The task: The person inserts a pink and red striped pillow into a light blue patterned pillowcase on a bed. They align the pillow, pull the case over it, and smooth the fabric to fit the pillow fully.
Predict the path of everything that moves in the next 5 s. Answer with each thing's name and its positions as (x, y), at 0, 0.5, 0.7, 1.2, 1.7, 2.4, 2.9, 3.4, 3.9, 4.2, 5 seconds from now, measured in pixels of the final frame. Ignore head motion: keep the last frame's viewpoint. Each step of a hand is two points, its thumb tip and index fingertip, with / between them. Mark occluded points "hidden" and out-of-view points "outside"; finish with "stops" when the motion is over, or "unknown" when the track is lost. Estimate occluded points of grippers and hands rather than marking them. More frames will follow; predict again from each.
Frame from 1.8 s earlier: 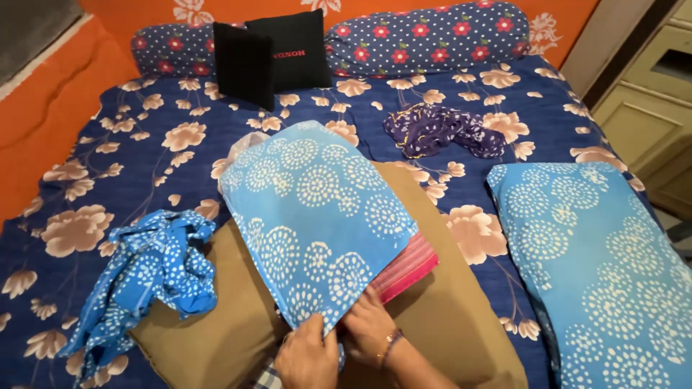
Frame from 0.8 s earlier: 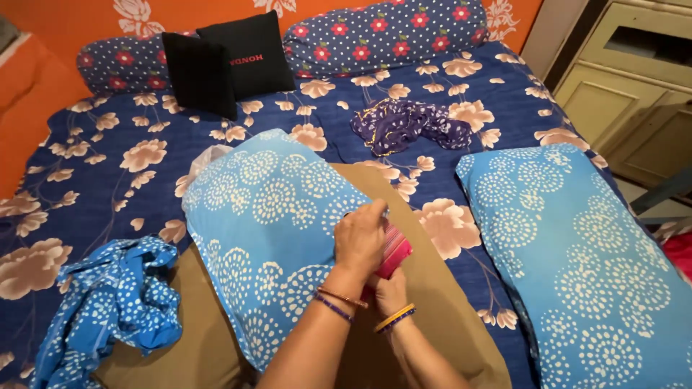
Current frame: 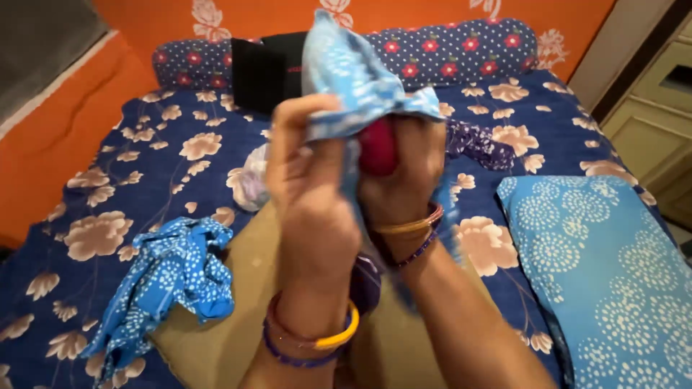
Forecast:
light blue patterned pillowcase: (362, 95) (384, 220) (385, 221) (383, 220) (384, 225) (384, 227) (384, 230) (383, 234) (390, 227) (393, 223) (393, 216)
pink and red striped pillow: (376, 145) (422, 284) (420, 288) (374, 285) hidden hidden hidden hidden hidden hidden hidden
left hand: (341, 143)/(343, 128) (334, 296)/(324, 284) (342, 287)/(332, 253) (326, 278)/(334, 265) (340, 282)/(360, 274) (329, 277)/(343, 263) (304, 291)/(329, 284) (327, 307)/(323, 298) (334, 275)/(338, 265) (321, 273)/(336, 264) (335, 256)/(340, 255)
right hand: (374, 137)/(385, 110) (360, 271)/(351, 257) (357, 279)/(350, 267) (393, 269)/(405, 247) (419, 296)/(416, 281) (422, 312)/(418, 301) (423, 306)/(422, 297) (381, 339)/(370, 316) (372, 309)/(377, 291) (391, 306)/(386, 285) (379, 257)/(384, 240)

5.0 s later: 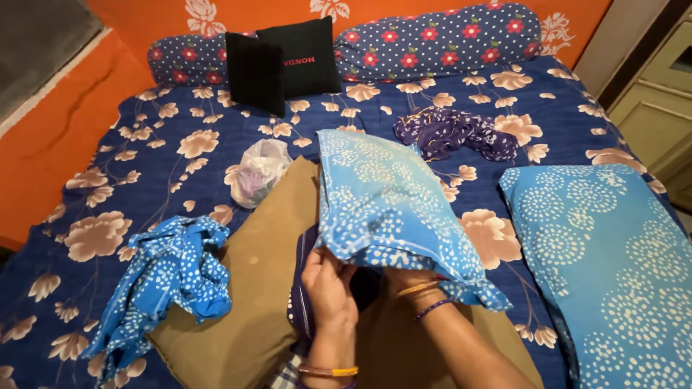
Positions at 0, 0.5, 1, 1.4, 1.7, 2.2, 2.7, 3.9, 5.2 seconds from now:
left hand: (333, 248)/(338, 246) (340, 233)/(348, 222) (354, 247)/(364, 235) (370, 256)/(378, 247) (356, 258)/(364, 246) (354, 255)/(363, 243) (353, 251)/(362, 238) (371, 232)/(378, 224) (385, 243)/(389, 235)
right hand: (378, 247)/(383, 230) (400, 256)/(397, 242) (459, 294)/(455, 280) (465, 288)/(455, 279) (493, 291)/(485, 281) (499, 286)/(490, 277) (507, 270)/(501, 268) (476, 267)/(471, 259) (482, 284)/(477, 275)

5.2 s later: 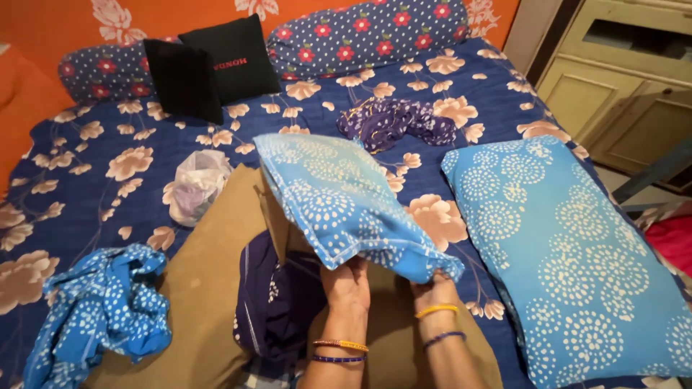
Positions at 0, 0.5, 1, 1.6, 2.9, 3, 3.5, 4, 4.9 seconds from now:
light blue patterned pillowcase: (341, 203) (335, 207) (343, 199) (419, 182) (427, 248) (427, 248) (344, 233) (335, 239) (339, 232)
left hand: (331, 240)/(335, 231) (311, 243)/(311, 232) (306, 201)/(321, 189) (422, 191)/(413, 210) (362, 239)/(344, 245) (351, 225)/(339, 217) (302, 253)/(260, 252) (350, 327)/(327, 300) (322, 316)/(321, 307)
right hand: (436, 264)/(431, 255) (418, 280)/(426, 283) (387, 240)/(386, 219) (437, 214)/(417, 208) (480, 228)/(470, 226) (485, 224)/(476, 212) (421, 230)/(426, 214) (394, 342)/(391, 315) (338, 361)/(333, 339)

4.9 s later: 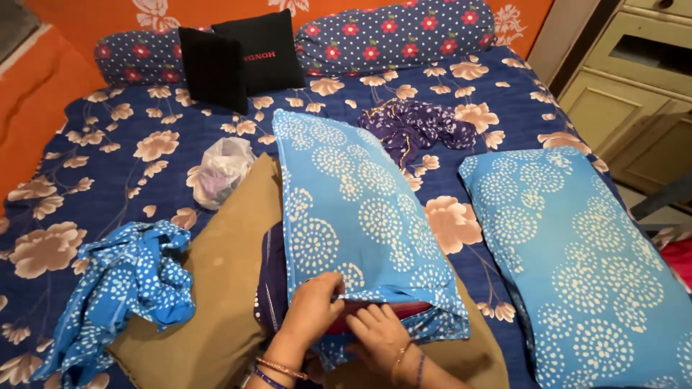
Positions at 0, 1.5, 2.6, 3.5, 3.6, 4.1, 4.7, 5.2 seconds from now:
light blue patterned pillowcase: (359, 221) (357, 207) (350, 213) (357, 216) stops
left hand: (339, 300)/(338, 291) (319, 250)/(324, 244) (299, 283)/(299, 267) (410, 265)/(417, 252) (423, 259)/(423, 254) (435, 255)/(432, 252) (449, 257)/(451, 251) (417, 302)/(427, 295)
right hand: (350, 344)/(347, 323) (344, 260)/(357, 250) (369, 292)/(364, 279) (454, 277)/(468, 263) (457, 285)/(467, 269) (443, 278)/(447, 269) (441, 277)/(440, 269) (437, 285)/(430, 272)

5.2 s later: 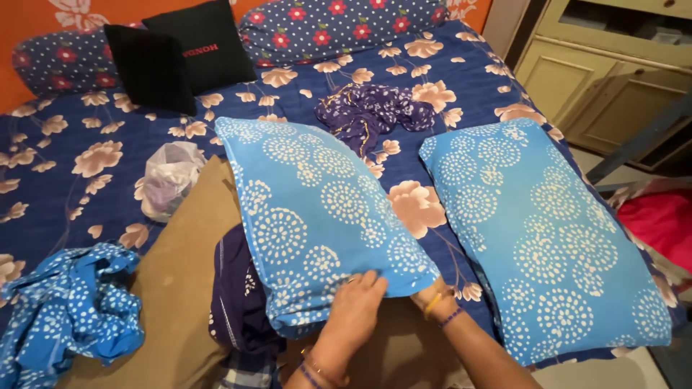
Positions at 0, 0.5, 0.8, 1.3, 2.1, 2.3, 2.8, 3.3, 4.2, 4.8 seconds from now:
light blue patterned pillowcase: (314, 216) (314, 214) (319, 218) (321, 218) (326, 232) (324, 229) (344, 236) (344, 234) (340, 243) (383, 220)
left hand: (374, 298)/(384, 290) (330, 300)/(334, 299) (308, 317)/(311, 317) (297, 333)/(288, 318) (264, 278)/(257, 292) (269, 245)/(246, 245) (260, 270)/(266, 280) (344, 242)/(320, 214) (264, 251)/(260, 260) (301, 214)/(281, 230)
right hand: (402, 274)/(395, 262) (426, 282)/(424, 262) (431, 293)/(427, 287) (428, 282)/(426, 278) (404, 278)/(407, 270) (389, 237)/(399, 234) (397, 252)/(404, 228) (351, 252)/(347, 226) (393, 237)/(408, 220) (429, 211)/(448, 188)

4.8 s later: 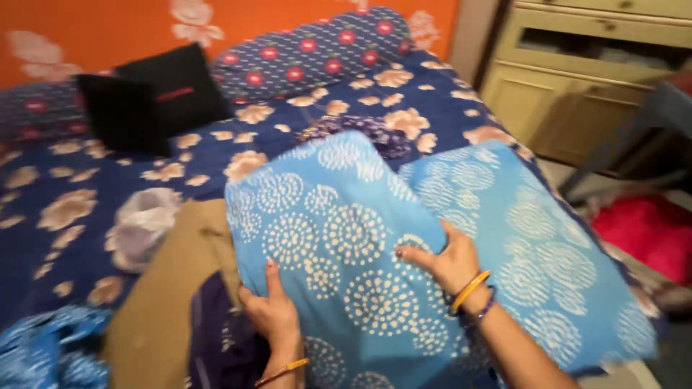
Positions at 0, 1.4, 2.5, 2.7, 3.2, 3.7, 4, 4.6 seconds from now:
light blue patterned pillowcase: (357, 265) (503, 260) (496, 227) (496, 221) (495, 220) (497, 226) (497, 227) (493, 221)
left hand: (273, 264)/(254, 281) (509, 280)/(494, 252) (512, 251)/(483, 225) (512, 252)/(484, 225) (509, 248)/(483, 222) (473, 172)/(447, 153) (463, 164)/(443, 150) (463, 164)/(444, 149)
right hand: (401, 254)/(419, 228) (512, 254)/(511, 225) (464, 196)/(457, 174) (458, 191)/(450, 170) (459, 163)/(460, 145) (473, 161)/(482, 144) (467, 166)/(465, 150) (471, 142)/(482, 136)

